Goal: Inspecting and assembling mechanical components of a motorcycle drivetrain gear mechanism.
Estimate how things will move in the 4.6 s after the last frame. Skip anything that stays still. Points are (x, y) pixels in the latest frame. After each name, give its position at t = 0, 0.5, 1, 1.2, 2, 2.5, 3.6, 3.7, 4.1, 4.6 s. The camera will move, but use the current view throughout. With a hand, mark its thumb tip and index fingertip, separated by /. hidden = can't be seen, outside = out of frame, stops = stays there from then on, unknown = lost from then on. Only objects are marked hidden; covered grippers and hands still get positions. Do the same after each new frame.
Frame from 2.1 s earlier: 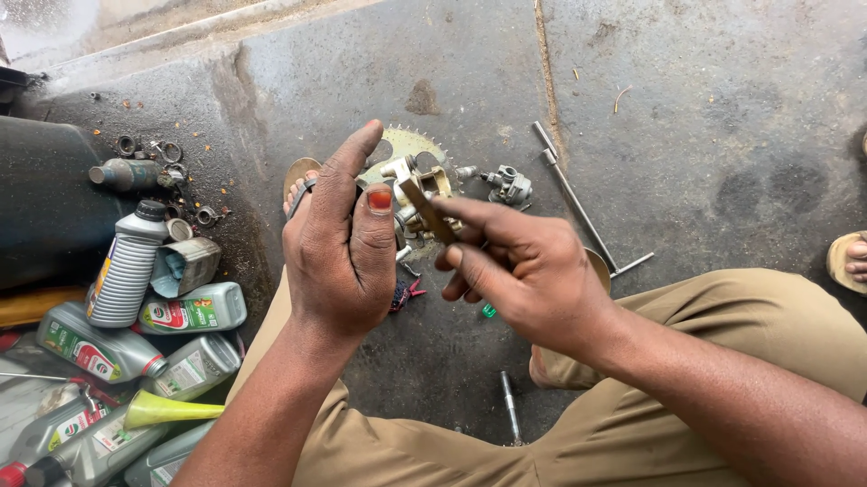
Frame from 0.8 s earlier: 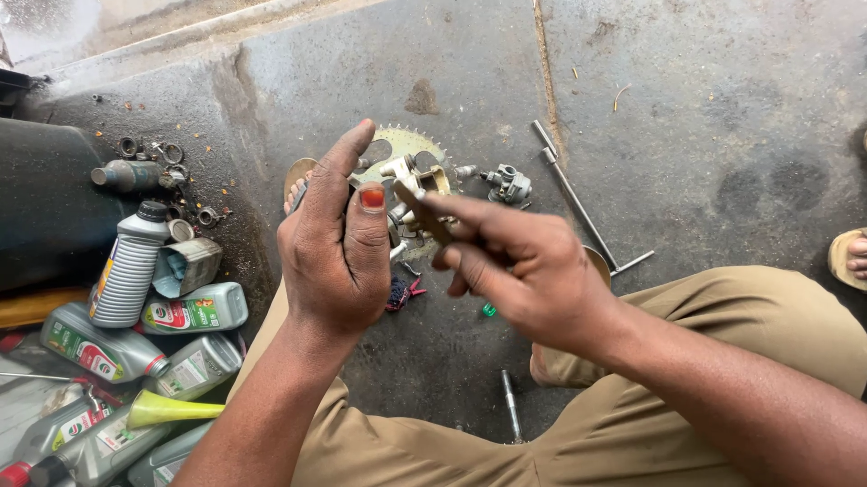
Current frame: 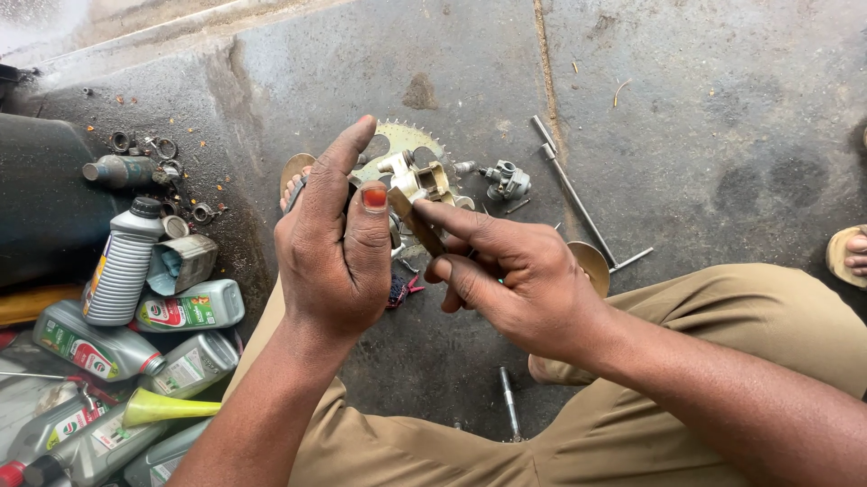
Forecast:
metal caliper bracket with two pins: (394, 233) (382, 233) (367, 238) (382, 240) (428, 268) (433, 261) (415, 260) stops
flat hacksaw blade piece: (428, 237) (410, 253) (513, 162) (490, 178) (479, 190) (463, 216) (459, 218) (458, 220) (461, 226) (455, 228)
left hand: (374, 183)/(361, 123) (352, 185)/(332, 121) (283, 165)/(352, 141) (298, 176)/(383, 182) (444, 245)/(460, 246) (450, 245)/(471, 257) (480, 281)/(441, 267) (481, 282)/(443, 269) (487, 290)/(439, 275) (483, 289)/(436, 253)
right hand: (447, 268)/(420, 202) (426, 277)/(408, 200) (516, 179)/(515, 119) (499, 201)/(494, 134) (494, 212)/(480, 184) (483, 231)/(467, 200) (477, 236)/(457, 211) (475, 235)/(459, 212) (475, 236)/(458, 219) (476, 236)/(460, 224)

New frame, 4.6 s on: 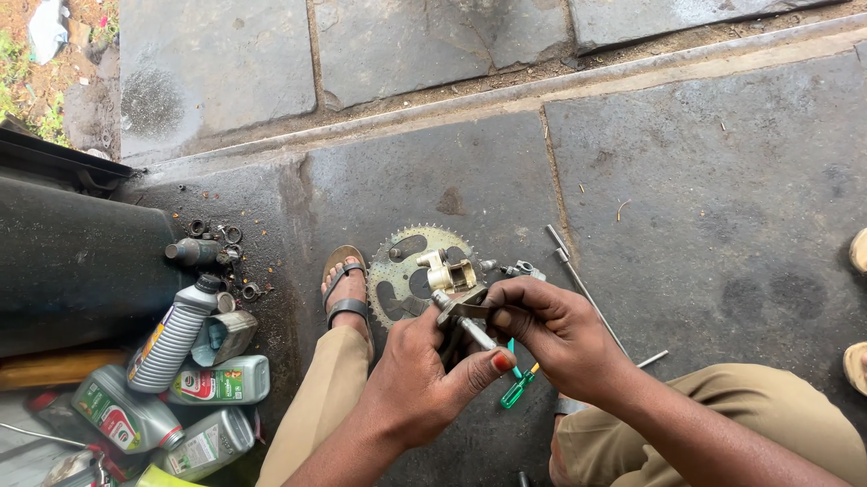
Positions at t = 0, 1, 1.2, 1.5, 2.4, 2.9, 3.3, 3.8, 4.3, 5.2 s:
metal caliper bracket with two pins: (454, 337) (459, 337) (461, 336) (465, 338) (471, 334) (456, 315) (459, 313) (460, 312) (454, 307) (456, 316)
flat hacksaw blade piece: (485, 313) (494, 305) (489, 312) (486, 316) (480, 342) (502, 313) (502, 312) (499, 309) (488, 319) (510, 297)
left hand: (509, 360)/(468, 332) (516, 367)/(473, 329) (520, 372)/(486, 308) (520, 374)/(485, 305) (520, 382)/(482, 301) (508, 363)/(456, 281) (502, 357)/(448, 276) (500, 356)/(448, 276) (492, 348)/(439, 272) (506, 361)/(458, 284)
right hand: (502, 320)/(489, 309) (512, 313)/(501, 302) (508, 318)/(497, 311) (506, 320)/(500, 312) (510, 328)/(492, 321) (531, 305)/(523, 300) (512, 317)/(509, 301) (509, 316)/(507, 302) (496, 324)/(498, 314) (509, 317)/(500, 306)

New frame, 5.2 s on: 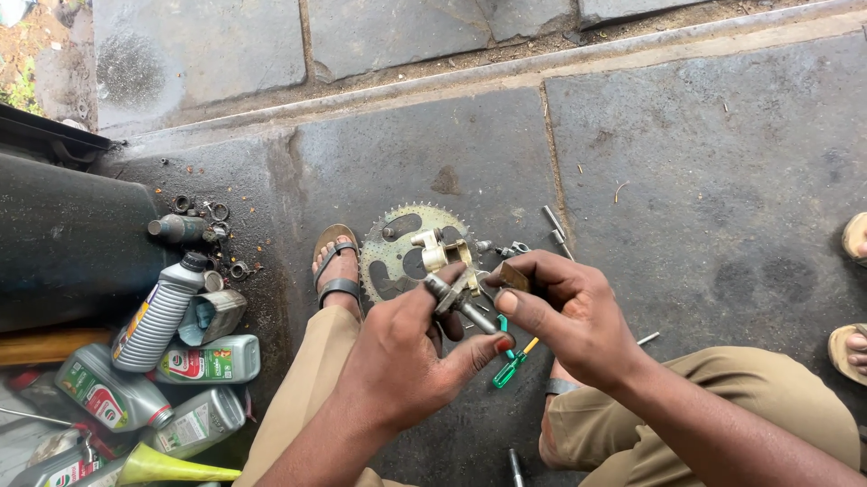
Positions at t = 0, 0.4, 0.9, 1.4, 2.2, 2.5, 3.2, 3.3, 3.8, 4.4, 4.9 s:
metal caliper bracket with two pins: (452, 296) (464, 298) (468, 299) (470, 299) (459, 316) (431, 304) (433, 302) (438, 307) (427, 301) (434, 305) (433, 306)
flat hacksaw blade piece: (509, 277) (496, 291) (494, 303) (491, 316) (535, 241) (504, 258) (482, 277) (478, 276) (465, 299) (486, 252) (504, 242)
left hand: (505, 343)/(455, 263) (506, 345)/(464, 267) (501, 348)/(452, 264) (478, 352)/(454, 306) (481, 316)/(474, 326) (392, 250)/(461, 261) (387, 249)/(462, 264) (394, 251)/(466, 272) (385, 247)/(453, 255) (392, 246)/(466, 267) (392, 247)/(468, 272)
right hand: (508, 298)/(498, 286) (489, 311)/(477, 321) (492, 305)/(483, 318) (484, 330)/(490, 302) (524, 263)/(518, 228) (515, 270)/(491, 257) (498, 290)/(483, 262) (493, 292)/(477, 263) (479, 318)/(464, 284) (502, 278)/(494, 258) (520, 267)/(510, 252)

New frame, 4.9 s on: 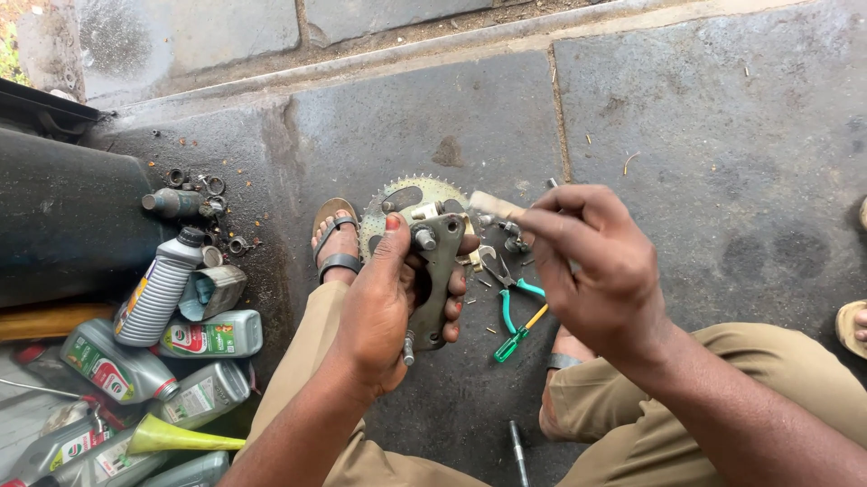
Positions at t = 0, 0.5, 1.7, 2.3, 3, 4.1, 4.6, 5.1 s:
metal caliper bracket with two pins: (436, 280) (433, 276) (457, 304) (454, 301) (449, 300) (449, 300) (451, 301) (464, 311)
flat hacksaw blade piece: (512, 212) (525, 218) (546, 246) (534, 230) (479, 277) (487, 276) (601, 233) (606, 213)
left hand: (392, 218)/(472, 245) (400, 223)/(460, 246) (423, 236)/(475, 232) (424, 236)/(468, 232) (421, 235)/(463, 232) (422, 237)/(459, 229) (425, 237)/(463, 235) (441, 248)/(481, 252)
right hand: (529, 239)/(518, 223) (537, 232)/(520, 200) (556, 250)/(534, 223) (538, 258)/(529, 224) (499, 294)/(488, 246) (497, 298)/(498, 235) (574, 239)/(563, 234) (543, 250)/(557, 226)

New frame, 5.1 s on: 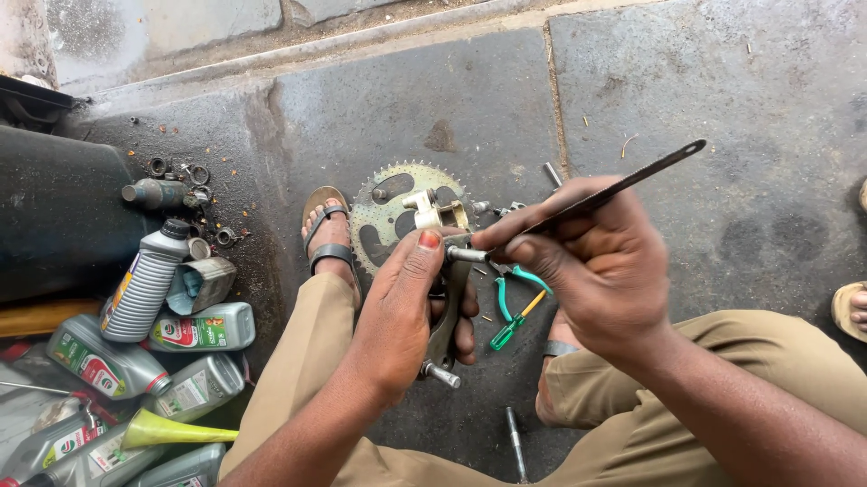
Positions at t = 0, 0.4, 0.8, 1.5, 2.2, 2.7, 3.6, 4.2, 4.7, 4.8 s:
metal caliper bracket with two pins: (451, 303) (452, 304) (450, 303) (442, 299) (436, 248) (443, 244) (439, 245) (432, 245) stops
flat hacksaw blade piece: (596, 199) (569, 185) (566, 182) (568, 165) (495, 206) (471, 239) (539, 200) (466, 223) (474, 199) (459, 227)
left hand: (425, 238)/(468, 241) (425, 237)/(468, 241) (427, 236)/(471, 242) (435, 239)/(452, 234) (448, 249)/(427, 195) (474, 274)/(428, 199) (484, 278)/(424, 200) (473, 276)/(417, 201) (464, 272)/(409, 200) (465, 272)/(411, 203)
right hand: (531, 239)/(545, 214) (517, 240)/(518, 215) (516, 242)/(514, 214) (521, 244)/(523, 220) (508, 258)/(511, 182) (497, 281)/(493, 202) (536, 231)/(508, 214) (501, 263)/(488, 209) (503, 255)/(489, 201) (498, 267)/(484, 212)

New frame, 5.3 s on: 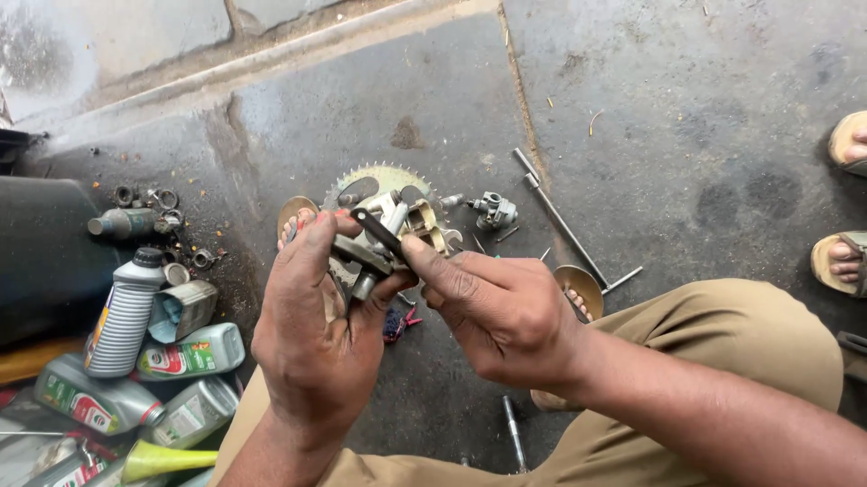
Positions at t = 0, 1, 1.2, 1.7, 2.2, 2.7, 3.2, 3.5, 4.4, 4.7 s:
metal caliper bracket with two pins: (360, 257) (351, 248) (347, 258) (376, 271) (376, 264) (373, 259) (369, 260) (353, 259) (343, 227) (337, 221)
flat hacksaw blade piece: (394, 245) (421, 201) (415, 209) (399, 230) (413, 203) (401, 216) (401, 213) (383, 253) (405, 214) (437, 217)
left hand: (402, 272)/(326, 216) (398, 274)/(313, 217) (396, 290)/(309, 229) (382, 275)/(329, 204) (386, 276)/(331, 208) (386, 272)/(326, 206) (376, 270)/(322, 210) (374, 270)/(318, 213) (401, 261)/(379, 235) (397, 259)/(379, 238)
right hand: (439, 273)/(413, 232) (446, 254)/(429, 208) (441, 257)/(434, 196) (431, 268)/(408, 216) (434, 261)/(414, 212) (432, 276)/(407, 223) (424, 271)/(413, 207) (431, 282)/(405, 224) (452, 266)/(429, 209) (459, 253)/(454, 171)

